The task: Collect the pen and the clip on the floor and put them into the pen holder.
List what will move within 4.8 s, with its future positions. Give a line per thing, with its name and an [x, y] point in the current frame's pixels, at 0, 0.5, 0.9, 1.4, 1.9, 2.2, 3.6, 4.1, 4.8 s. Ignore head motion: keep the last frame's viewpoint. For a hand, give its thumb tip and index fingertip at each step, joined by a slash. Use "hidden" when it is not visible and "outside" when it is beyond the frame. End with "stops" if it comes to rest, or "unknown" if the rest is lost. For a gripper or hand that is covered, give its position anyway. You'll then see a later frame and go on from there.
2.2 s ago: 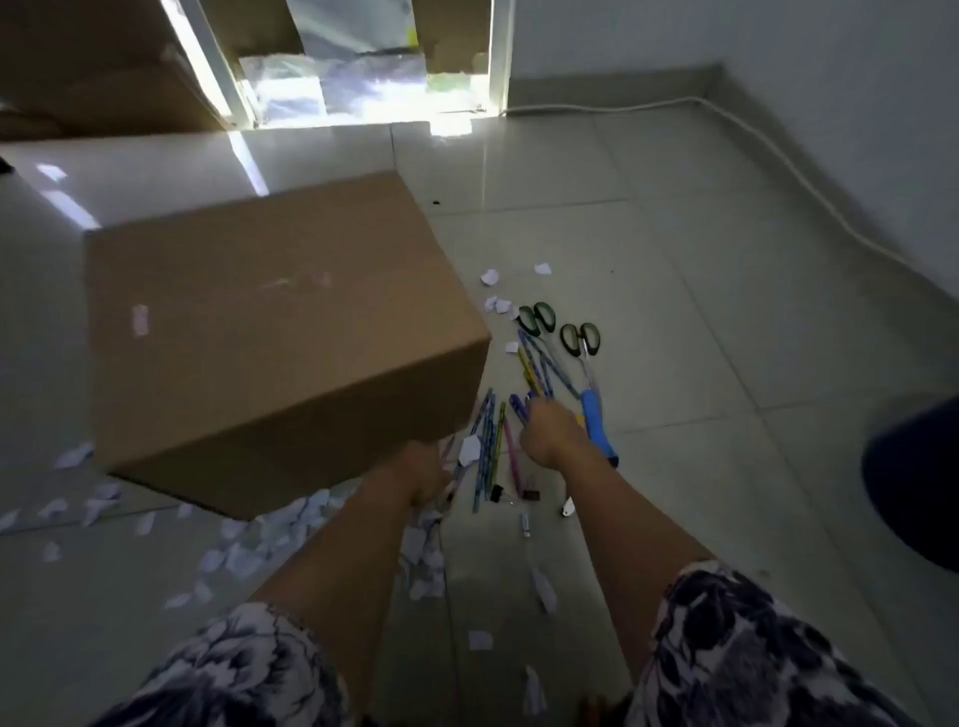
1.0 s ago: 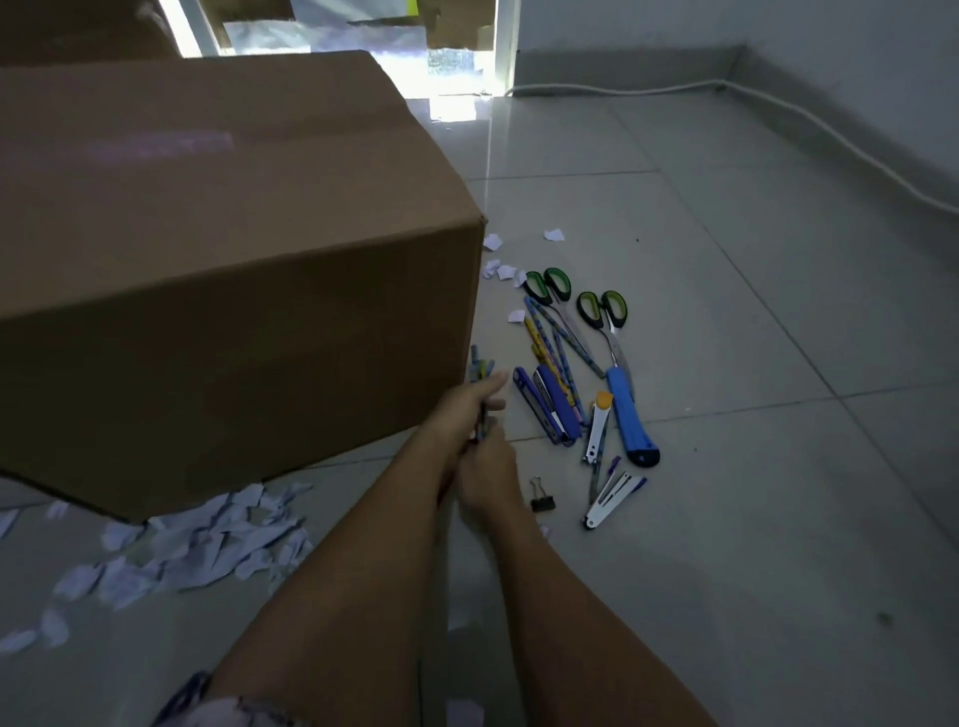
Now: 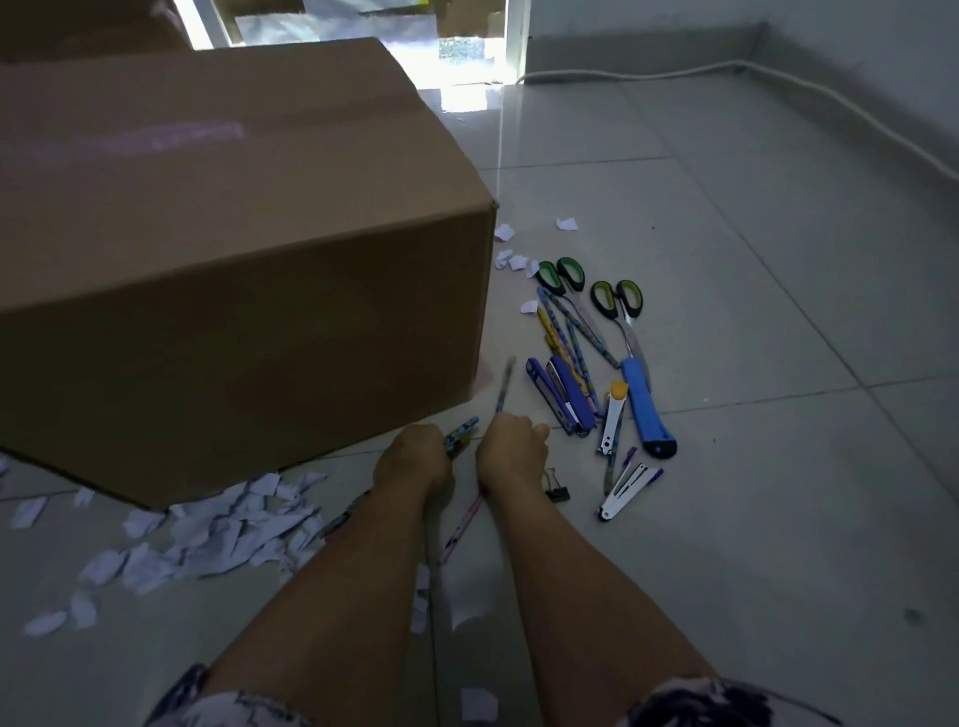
bunch of colorful pencils: [427, 457] [457, 433] [458, 427] [476, 428] [518, 364] [505, 358] [514, 420] [510, 426] [490, 431]
left hand: [438, 455]/[428, 456] [472, 436]/[452, 440] [461, 424]/[444, 437] [521, 415]/[477, 437] [537, 353]/[524, 370] [524, 351]/[522, 364] [569, 449]/[551, 427] [542, 452]/[549, 426] [515, 397]/[515, 417]
right hand: [500, 432]/[502, 430] [495, 478]/[492, 485] [479, 435]/[477, 438] [476, 461]/[466, 466] [491, 427]/[487, 404] [479, 423]/[471, 388] unknown

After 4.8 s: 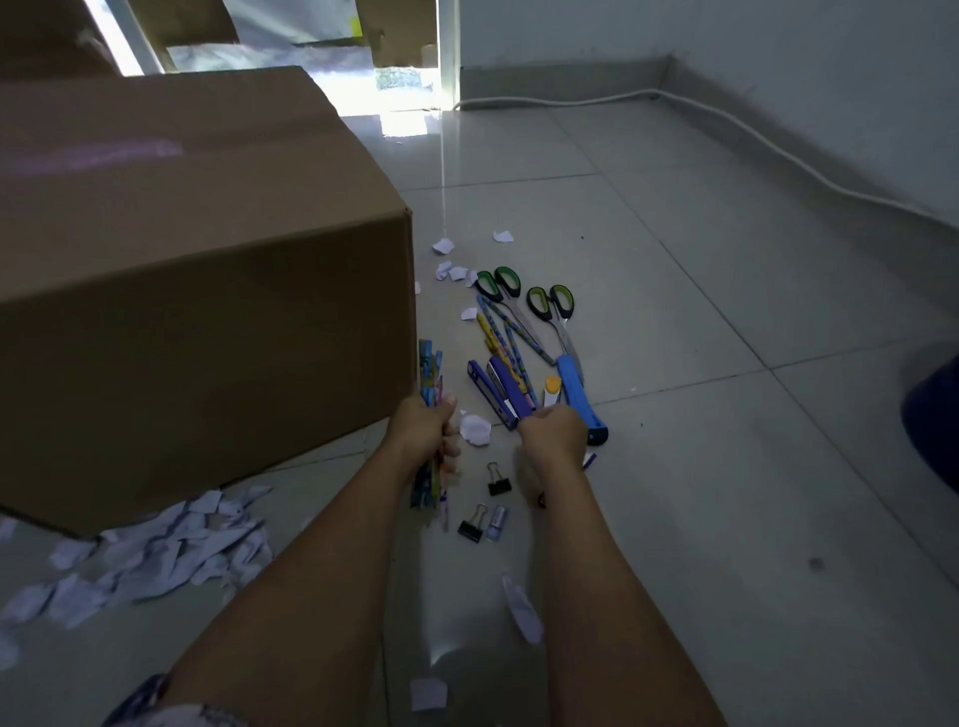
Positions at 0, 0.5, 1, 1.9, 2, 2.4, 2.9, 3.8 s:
bunch of colorful pencils: [430, 429] [433, 446] [451, 402] [422, 431] [420, 435] [431, 428] [451, 393] [425, 379]
left hand: [453, 395]/[454, 413] [475, 419]/[463, 419] [475, 397]/[467, 405] [444, 410]/[445, 424] [442, 411]/[436, 423] [446, 404]/[456, 423] [480, 346]/[473, 377] [451, 373]/[444, 370]
right hand: [528, 428]/[527, 422] [560, 442]/[579, 445] [476, 415]/[466, 424] [497, 365]/[515, 347] [504, 365]/[514, 351] [513, 384]/[525, 369] [470, 403]/[471, 396] [412, 479]/[399, 432]

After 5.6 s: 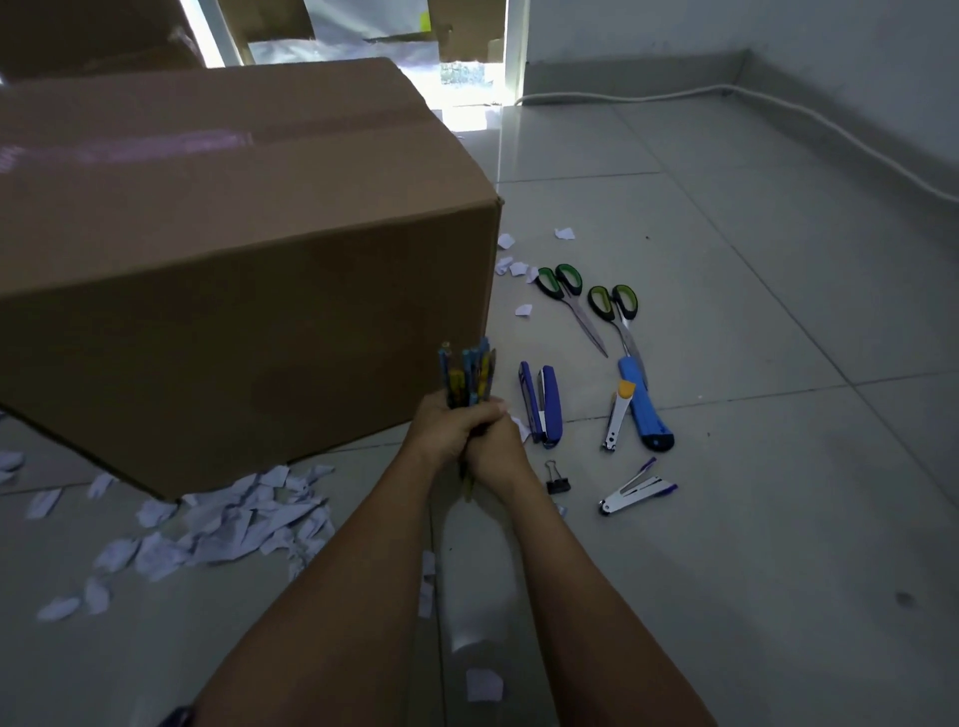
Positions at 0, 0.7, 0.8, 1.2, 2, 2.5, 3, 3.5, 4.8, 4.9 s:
bunch of colorful pencils: [466, 408] [490, 478] [491, 484] [511, 485] [522, 439] [733, 149] hidden hidden hidden hidden
black binder clip: [557, 483] [555, 487] [559, 479] [554, 483] [581, 440] [823, 227] hidden hidden hidden hidden
black binder clip: [528, 528] [528, 528] [528, 528] [531, 528] [552, 435] [814, 143] hidden hidden hidden hidden
small blue eraser: hidden [558, 528] [554, 494] [566, 483] [590, 462] [820, 298] hidden hidden hidden hidden
left hand: [503, 405]/[501, 399] [518, 483]/[498, 474] [520, 492]/[488, 472] [545, 516]/[500, 491] [559, 420]/[540, 421] [789, 138]/[771, 147] unknown
right hand: [463, 427]/[460, 408] [551, 507]/[553, 518] [559, 482]/[559, 485] [544, 475]/[568, 477] [576, 437]/[576, 437] [805, 191]/[827, 185] unknown

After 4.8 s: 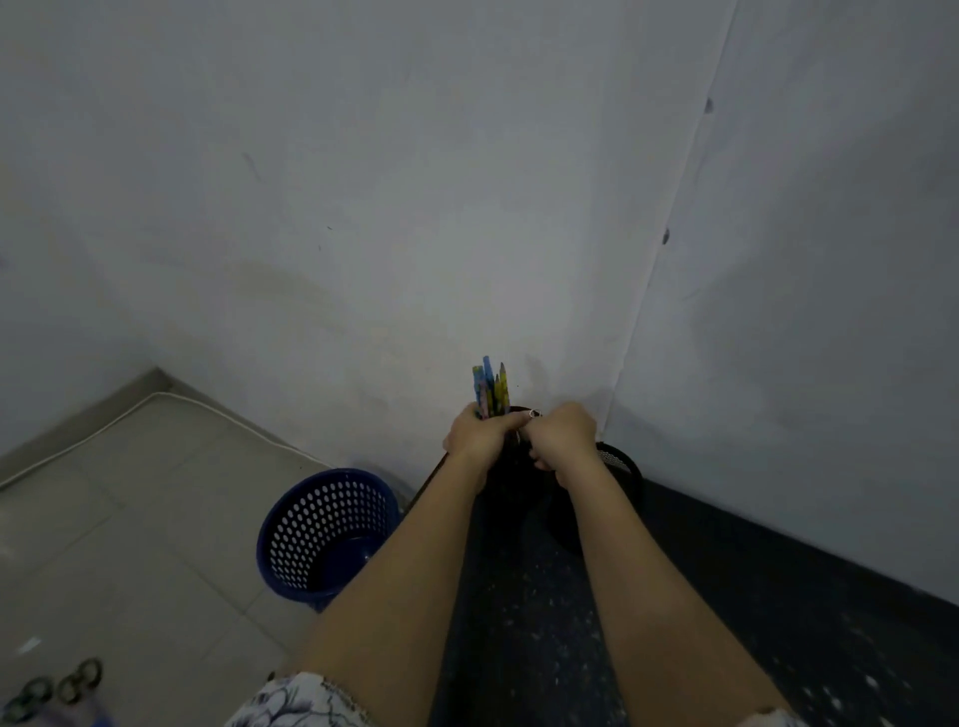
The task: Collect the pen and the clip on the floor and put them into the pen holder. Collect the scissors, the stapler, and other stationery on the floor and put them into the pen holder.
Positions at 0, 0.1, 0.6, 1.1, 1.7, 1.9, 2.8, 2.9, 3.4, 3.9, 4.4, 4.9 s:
green and black scissors: [33, 701] [33, 701] [33, 701] [33, 701] [33, 701] [33, 701] [33, 701] [33, 701] [38, 706] [27, 718] outside outside
yellow-green and black scissors: [84, 688] [84, 688] [84, 688] [84, 688] [84, 688] [84, 688] [87, 692] [95, 685] [55, 693] [46, 707] outside outside
left hand: [538, 411]/[516, 413] [530, 401]/[513, 409] [477, 408]/[501, 425] [315, 488]/[338, 501] outside outside outside outside outside outside outside outside
right hand: [527, 427]/[528, 432] [521, 420]/[524, 425] [536, 418]/[536, 425] [389, 476]/[392, 457] outside outside [82, 716]/[95, 702] [94, 706]/[107, 693] [42, 723]/[65, 702] outside outside outside

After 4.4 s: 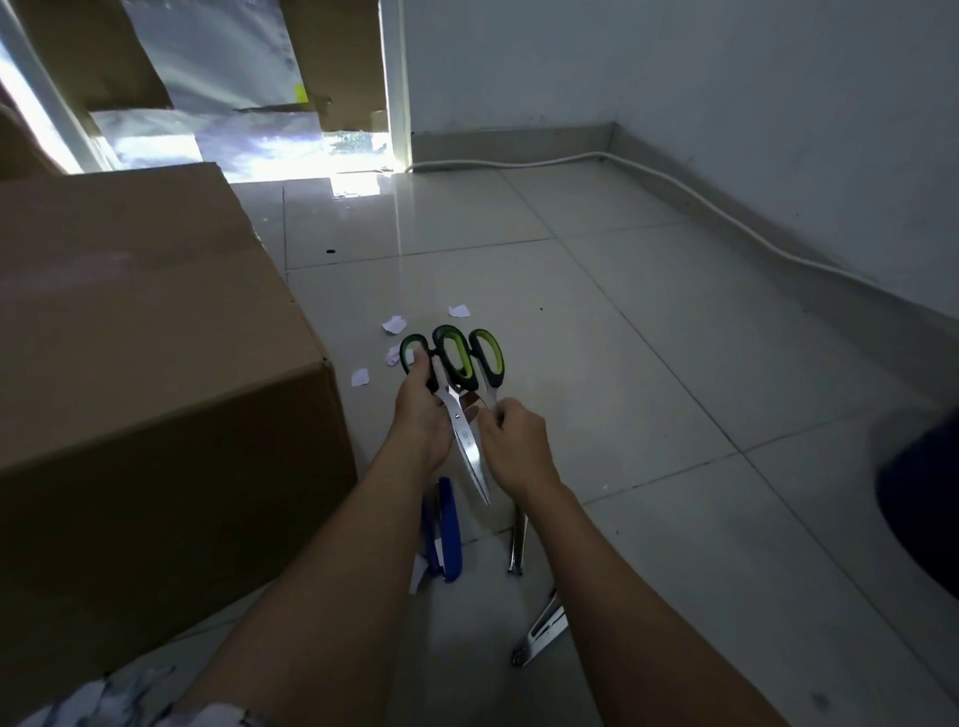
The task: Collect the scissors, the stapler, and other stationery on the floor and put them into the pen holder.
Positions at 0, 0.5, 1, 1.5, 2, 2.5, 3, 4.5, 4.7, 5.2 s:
green and black scissors: [447, 387] [420, 404] [411, 435] [425, 421] [432, 445] [431, 441] [428, 443] [457, 431] [498, 382] hidden
yellow-green and black scissors: [478, 379] [432, 403] [421, 437] [436, 422] [442, 445] [440, 441] [438, 443] [463, 434] [505, 386] hidden
dark blue stapler: [442, 531] [442, 531] [444, 509] [468, 439] [451, 470] [451, 466] [453, 471] [475, 466] [520, 422] hidden
light blue utility knife: [550, 502] [550, 502] [550, 502] [550, 502] [544, 503] [469, 419] [443, 437] [445, 436] [480, 388] hidden
silver nail clipper with orange tip: [517, 543] [517, 543] [517, 543] [517, 543] [517, 543] [517, 543] [517, 531] [558, 467] [599, 435] hidden
small silver and purple stapler: [539, 631] [539, 631] [539, 631] [539, 631] [539, 631] [539, 631] [539, 631] [533, 478] [571, 447] hidden
left hand: [426, 347]/[470, 353] [441, 404]/[444, 415] [417, 455]/[430, 456] [495, 400]/[433, 425] [474, 451]/[450, 450] [491, 419]/[464, 437] [471, 446]/[452, 446] [469, 440]/[460, 441] [508, 401]/[497, 397] unknown
right hand: [483, 402]/[484, 427] [473, 454]/[470, 472] [422, 508]/[447, 512] [459, 452]/[461, 441] [548, 532]/[567, 522] [480, 462]/[475, 424] [500, 497]/[526, 499] [529, 450]/[529, 454] [563, 420]/[563, 420] unknown

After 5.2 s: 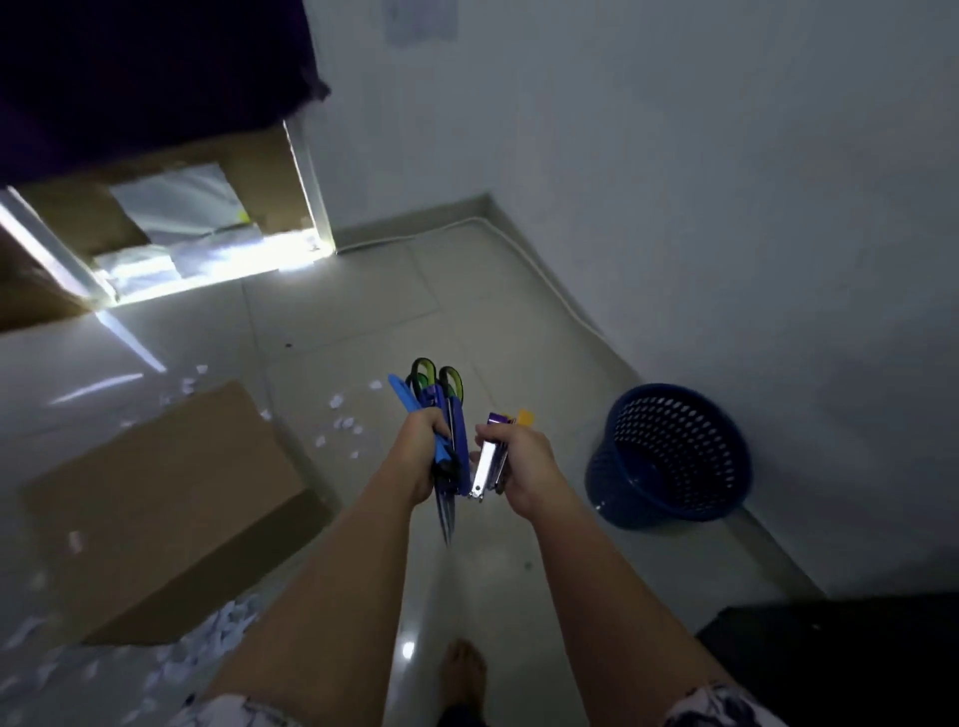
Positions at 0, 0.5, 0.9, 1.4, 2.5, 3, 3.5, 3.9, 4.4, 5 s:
green and black scissors: [437, 414] [953, 640] outside outside outside outside outside outside outside outside
yellow-green and black scissors: [445, 415] outside outside outside outside outside outside outside outside outside
dark blue stapler: [454, 447] [956, 659] outside outside outside outside outside outside outside outside
light blue utility knife: [424, 427] outside outside outside outside outside outside outside outside outside
silver nail clipper with orange tip: [511, 445] outside outside outside hidden hidden hidden hidden hidden hidden
small silver and purple stapler: [487, 457] outside outside outside hidden hidden hidden hidden hidden hidden
left hand: [448, 440]/[441, 436] [950, 679]/outside outside outside outside outside outside outside outside outside
right hand: [474, 434]/[479, 439] outside/[956, 634] outside outside outside outside outside outside outside outside

